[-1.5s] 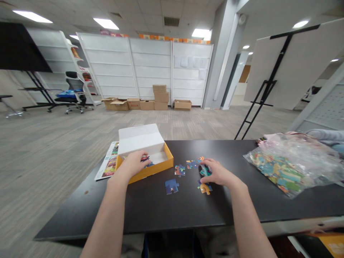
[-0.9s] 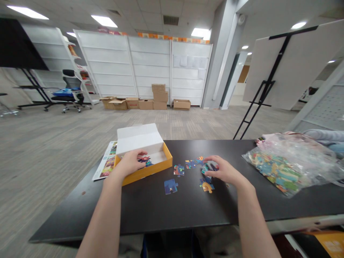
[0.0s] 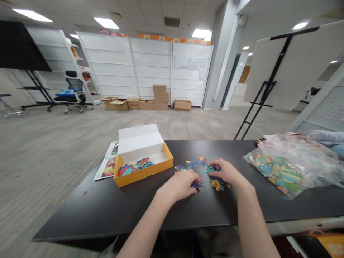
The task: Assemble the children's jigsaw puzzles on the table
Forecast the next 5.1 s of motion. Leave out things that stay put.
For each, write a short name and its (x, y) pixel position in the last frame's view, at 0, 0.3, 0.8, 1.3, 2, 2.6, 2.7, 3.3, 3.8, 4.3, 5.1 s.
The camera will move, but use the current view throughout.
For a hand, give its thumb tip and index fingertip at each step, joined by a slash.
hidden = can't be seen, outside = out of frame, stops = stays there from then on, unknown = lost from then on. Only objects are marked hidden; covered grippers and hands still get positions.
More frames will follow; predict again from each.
red-haired mermaid puzzle piece: (196, 184) (196, 183) (196, 183) (196, 183) (196, 183) (196, 183) (197, 181) (178, 191) hidden hidden hidden
teal and red puzzle piece: (125, 171) (125, 171) (128, 170) (130, 169) (178, 170) (205, 173) (205, 173) (199, 174) (210, 175) (214, 185) (203, 175)
brown puzzle piece with light blue tip: hidden hidden hidden hidden hidden hidden hidden (195, 180) (197, 178) (195, 188) (196, 189)
left hand: (195, 193)/(200, 185) (184, 168)/(186, 167) (138, 165)/(138, 163) (133, 163)/(137, 163) (180, 161)/(179, 161) (195, 178)/(193, 173) (198, 190)/(195, 181) (175, 195)/(180, 187) (201, 187)/(195, 174) (201, 201)/(196, 184) (202, 203)/(196, 185)
right hand: (211, 174)/(208, 168) (212, 171)/(209, 167) (210, 170)/(209, 166) (210, 169)/(208, 166) (198, 163)/(196, 159) (205, 171)/(207, 170) (207, 171)/(208, 169) (199, 170)/(199, 172) (208, 172)/(210, 171) (213, 181)/(214, 182) (201, 171)/(197, 171)

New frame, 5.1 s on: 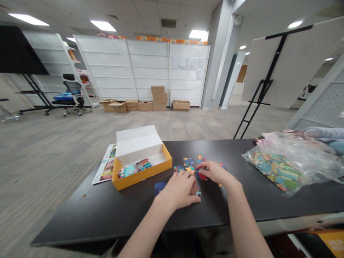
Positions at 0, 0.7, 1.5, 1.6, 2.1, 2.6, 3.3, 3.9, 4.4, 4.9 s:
reddish brown puzzle piece: hidden hidden hidden hidden (143, 161) (142, 157) (202, 168) (224, 193) stops
left hand: (202, 202)/(196, 185) (200, 198)/(196, 182) (139, 167)/(136, 162) (142, 168)/(138, 162) (146, 164)/(144, 162) (138, 155)/(141, 155) (192, 169)/(201, 167) (212, 206)/(219, 200) (208, 206)/(211, 203) (142, 159)/(140, 154)
right hand: (200, 171)/(196, 170) (203, 172)/(200, 171) (203, 169)/(202, 167) (203, 169)/(202, 168) (203, 168)/(202, 168) (204, 167)/(202, 168) (202, 161)/(198, 165) (219, 187)/(217, 182) (220, 188)/(219, 183) (216, 175)/(218, 174)

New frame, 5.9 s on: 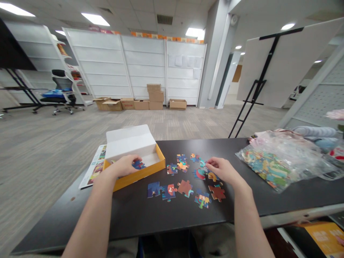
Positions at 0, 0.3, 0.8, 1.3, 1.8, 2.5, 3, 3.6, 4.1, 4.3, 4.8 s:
bunch of blue puzzle pieces: (138, 164) (139, 162) (138, 149) (181, 167) (180, 163) (173, 165) (181, 173) (181, 175) (180, 176) (181, 175) (170, 182)
blue puzzle piece: hidden hidden hidden hidden hidden hidden (182, 164) (201, 175) hidden hidden hidden
left hand: (139, 170)/(142, 163) (142, 167)/(142, 162) (145, 148)/(141, 142) (189, 164)/(187, 164) (186, 167)/(183, 158) (179, 167)/(176, 158) (191, 178)/(189, 173) (188, 172)/(185, 167) (188, 166)/(186, 165) (190, 171)/(188, 165) (177, 179)/(177, 166)
right hand: (206, 165)/(206, 167) (205, 165)/(206, 167) (203, 163)/(203, 166) (183, 173)/(182, 159) (193, 165)/(191, 157) (203, 167)/(201, 162) (191, 162)/(188, 163) (201, 172)/(203, 170) (185, 172)/(185, 169) (185, 170)/(188, 167) (186, 172)/(184, 173)

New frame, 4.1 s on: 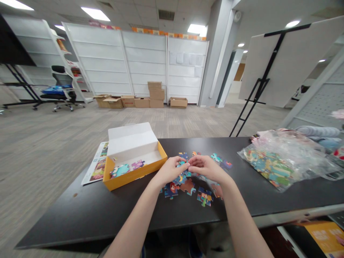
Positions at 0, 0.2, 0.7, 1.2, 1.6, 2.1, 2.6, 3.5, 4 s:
bunch of blue puzzle pieces: (182, 173) (184, 173) (172, 179) (175, 178) (179, 176) (174, 178) (173, 178) (178, 178) (178, 177)
teal patterned puzzle piece: hidden hidden hidden hidden (181, 168) (195, 159) (199, 171) hidden hidden
left hand: (191, 164)/(188, 164) (193, 169)/(190, 163) (180, 177)/(179, 164) (183, 177)/(182, 165) (186, 178)/(187, 163) (181, 175)/(181, 167) (181, 175)/(176, 174) (184, 172)/(182, 174) (186, 168)/(182, 170)
right hand: (187, 170)/(188, 167) (187, 168)/(190, 166) (188, 170)/(186, 171) (186, 165)/(181, 163) (183, 169)/(184, 170) (195, 158)/(199, 161) (199, 169)/(204, 174) (187, 170)/(186, 166) (197, 166)/(197, 165)

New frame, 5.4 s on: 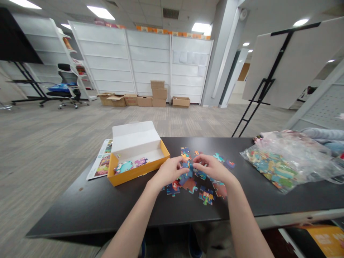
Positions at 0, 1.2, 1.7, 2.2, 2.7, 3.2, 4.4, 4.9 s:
light teal puzzle piece: hidden hidden hidden (130, 163) (156, 156) (186, 165) (216, 177) (214, 178)
teal and pink character puzzle piece: hidden hidden hidden hidden hidden hidden (186, 166) (174, 161)
left hand: (189, 170)/(187, 166) (150, 148)/(150, 147) (131, 166)/(129, 158) (133, 166)/(130, 159) (162, 160)/(161, 148) (189, 174)/(187, 156) (190, 168)/(188, 163) (178, 158)/(175, 154)
right hand: (194, 165)/(194, 164) (217, 157)/(218, 156) (213, 156)/(214, 158) (210, 158)/(211, 159) (205, 153)/(205, 156) (187, 164)/(192, 164) (213, 168)/(217, 170) (198, 150)/(201, 151)

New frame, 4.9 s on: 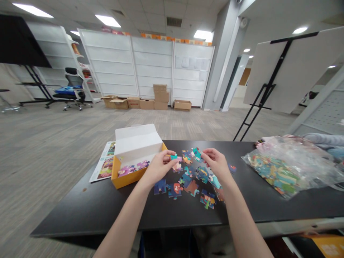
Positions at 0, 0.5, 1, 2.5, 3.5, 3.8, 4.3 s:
teal and pink character puzzle piece: (176, 163) (167, 182) (168, 186) (168, 186) (168, 186) (168, 186) hidden
teal and navy puzzle piece: (196, 153) (189, 167) (188, 167) hidden hidden hidden hidden
pink and purple puzzle piece: (126, 171) (126, 171) hidden (169, 161) (212, 152) (206, 160) hidden
left hand: (180, 160)/(177, 157) (167, 180)/(169, 175) (146, 154)/(147, 153) (176, 158)/(172, 151) (192, 162)/(187, 156) (192, 162)/(186, 160) (197, 169)/(192, 162)
right hand: (200, 153)/(202, 154) (195, 162)/(196, 164) (195, 161)/(196, 164) (185, 165)/(184, 162) (214, 153)/(215, 157) (211, 159)/(209, 159) (196, 160)/(197, 156)

